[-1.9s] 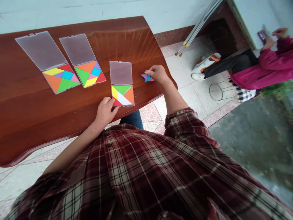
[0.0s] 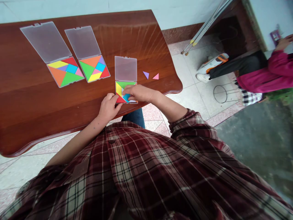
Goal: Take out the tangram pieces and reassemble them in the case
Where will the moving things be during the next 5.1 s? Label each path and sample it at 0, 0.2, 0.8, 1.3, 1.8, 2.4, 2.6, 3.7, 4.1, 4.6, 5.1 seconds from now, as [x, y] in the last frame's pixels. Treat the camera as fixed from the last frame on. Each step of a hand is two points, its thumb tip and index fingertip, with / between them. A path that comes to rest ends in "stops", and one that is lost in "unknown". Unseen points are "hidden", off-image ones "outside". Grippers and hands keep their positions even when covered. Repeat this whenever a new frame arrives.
small pink triangle tangram piece: [157, 77] [157, 77] [157, 77] [157, 77] [156, 77] [157, 78] [157, 78] [156, 80] [159, 81] [158, 81] [145, 87]
right hand: [130, 98]/[124, 97] [134, 94]/[128, 94] [131, 96]/[126, 94] [132, 92]/[126, 90] [158, 76]/[158, 73] [154, 77]/[156, 77] [155, 78]/[156, 77] [155, 81]/[155, 81] [159, 85]/[159, 82] [157, 83]/[157, 81] [144, 84]/[145, 84]

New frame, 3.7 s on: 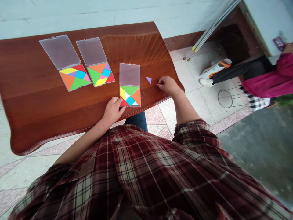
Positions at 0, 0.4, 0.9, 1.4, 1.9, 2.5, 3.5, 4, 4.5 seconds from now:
small pink triangle tangram piece: [158, 84] [162, 85] [161, 86] [148, 91] stops
small purple triangle tangram piece: [149, 80] [149, 80] [149, 80] [149, 80] [149, 79] [150, 81] [128, 96] stops
right hand: [158, 86]/[158, 85] [162, 89]/[161, 86] [160, 88]/[160, 86] [147, 88]/[148, 88] [148, 81]/[149, 79] [147, 81]/[149, 80] [129, 94]/[131, 95] [130, 94]/[131, 95] [150, 86]/[149, 86]

